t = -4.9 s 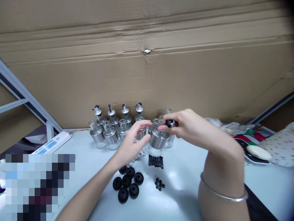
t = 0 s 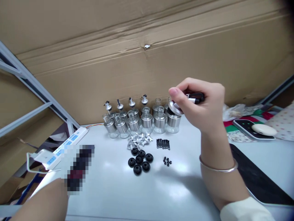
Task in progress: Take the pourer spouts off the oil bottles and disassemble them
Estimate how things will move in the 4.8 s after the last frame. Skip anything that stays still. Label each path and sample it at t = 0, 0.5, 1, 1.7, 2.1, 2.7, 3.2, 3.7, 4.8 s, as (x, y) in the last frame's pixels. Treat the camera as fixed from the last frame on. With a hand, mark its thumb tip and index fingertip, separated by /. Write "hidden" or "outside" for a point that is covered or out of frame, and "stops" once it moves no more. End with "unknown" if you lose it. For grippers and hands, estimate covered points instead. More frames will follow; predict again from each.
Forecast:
silver pourer spout body: (178, 104) (167, 106) (151, 125) (122, 148) (124, 145) (133, 147) (136, 147) stops
black spout lever: (196, 96) (178, 100) (157, 120) (142, 126) (136, 128) (165, 136) (168, 143) (169, 143) (167, 142)
right hand: (169, 89)/(177, 104) (152, 102)/(161, 108) (137, 130)/(143, 129) (124, 144)/(127, 148) (125, 127)/(135, 131) (167, 136)/(167, 137) (170, 143)/(169, 143) (170, 145)/(171, 145) (168, 143)/(168, 146)

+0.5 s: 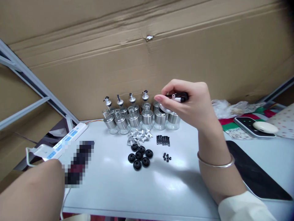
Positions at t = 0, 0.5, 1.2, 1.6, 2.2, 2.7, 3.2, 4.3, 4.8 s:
silver pourer spout body: (169, 102) (152, 122) (122, 145) (124, 141) (132, 143) (136, 144) (135, 143) (137, 145) (146, 152)
black spout lever: (182, 96) (159, 116) (142, 122) (136, 124) (164, 133) (168, 140) stops
right hand: (153, 98)/(163, 104) (137, 126)/(143, 126) (124, 140)/(127, 144) (125, 124)/(136, 128) (167, 133)/(166, 134) (170, 140)/(169, 140) (170, 142)/(170, 142) (167, 140)/(168, 143) (151, 154)/(152, 155)

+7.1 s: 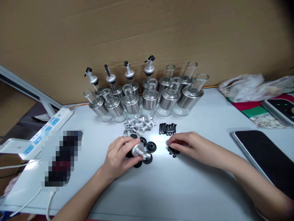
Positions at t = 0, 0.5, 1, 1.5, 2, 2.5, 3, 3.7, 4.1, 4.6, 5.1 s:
silver pourer spout body: (140, 151) (140, 151) (141, 151) (141, 151) (142, 152) (142, 151) (150, 154) (154, 166) (153, 158) (151, 153) (152, 154)
black rubber spout stopper: (130, 153) (130, 153) (131, 153) (131, 154) (132, 154) (132, 153) (139, 154) (156, 155) (156, 152) (159, 152) (162, 154)
left hand: (141, 156)/(140, 141) (142, 155)/(140, 141) (143, 156)/(141, 142) (142, 155)/(143, 141) (143, 156)/(142, 142) (143, 156)/(142, 142) (150, 158)/(145, 143) (151, 162)/(157, 155) (152, 168)/(150, 154) (147, 157)/(146, 153) (150, 158)/(148, 149)
right hand: (169, 145)/(168, 150) (170, 146)/(171, 151) (174, 144)/(171, 151) (173, 145)/(171, 152) (165, 151)/(167, 156) (170, 145)/(170, 150) (157, 160)/(153, 154) (160, 152)/(151, 148) (161, 150)/(161, 153) (161, 153)/(160, 149) (161, 158)/(158, 154)

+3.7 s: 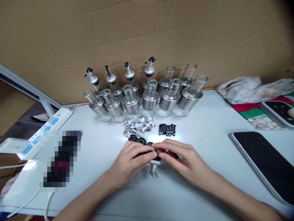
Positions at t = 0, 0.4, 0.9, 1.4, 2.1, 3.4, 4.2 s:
silver pourer spout body: (154, 166) (153, 158) (151, 154) (152, 154) (152, 164) (147, 156) (120, 130)
black rubber spout stopper: (156, 155) (156, 152) (159, 152) (162, 155) (161, 166) (156, 158) (158, 147)
left hand: (151, 162)/(157, 155) (152, 168)/(150, 154) (147, 157)/(146, 153) (150, 158)/(149, 150) (143, 159)/(144, 167) (140, 150)/(139, 163) (120, 131)/(119, 130)
right hand: (160, 153)/(151, 148) (161, 150)/(161, 153) (161, 153)/(159, 150) (161, 159)/(158, 154) (163, 167)/(158, 174) (162, 165)/(156, 166) (163, 152)/(155, 148)

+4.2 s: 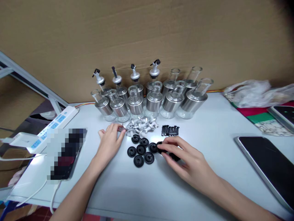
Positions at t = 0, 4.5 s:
glass oil bottle with steel sleeve: (152, 86) (189, 117)
silver and black pourer spout: (155, 71) (236, 45)

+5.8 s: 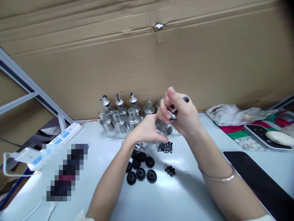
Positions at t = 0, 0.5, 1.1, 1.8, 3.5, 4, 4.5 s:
glass oil bottle with steel sleeve: (164, 126) (161, 160) (157, 118) (149, 112) (147, 108) stops
silver and black pourer spout: (176, 110) (180, 112) (173, 111) (158, 113) (222, 104) (193, 140) (159, 157)
left hand: (169, 139)/(167, 126) (162, 141)/(180, 151) (167, 125)/(164, 113) (155, 122)/(153, 101) unknown
right hand: (167, 88)/(173, 111) (180, 77)/(183, 105) (156, 111)/(158, 113) (153, 114)/(150, 113) (203, 88)/(206, 105) (167, 140)/(186, 146) (150, 151)/(156, 156)

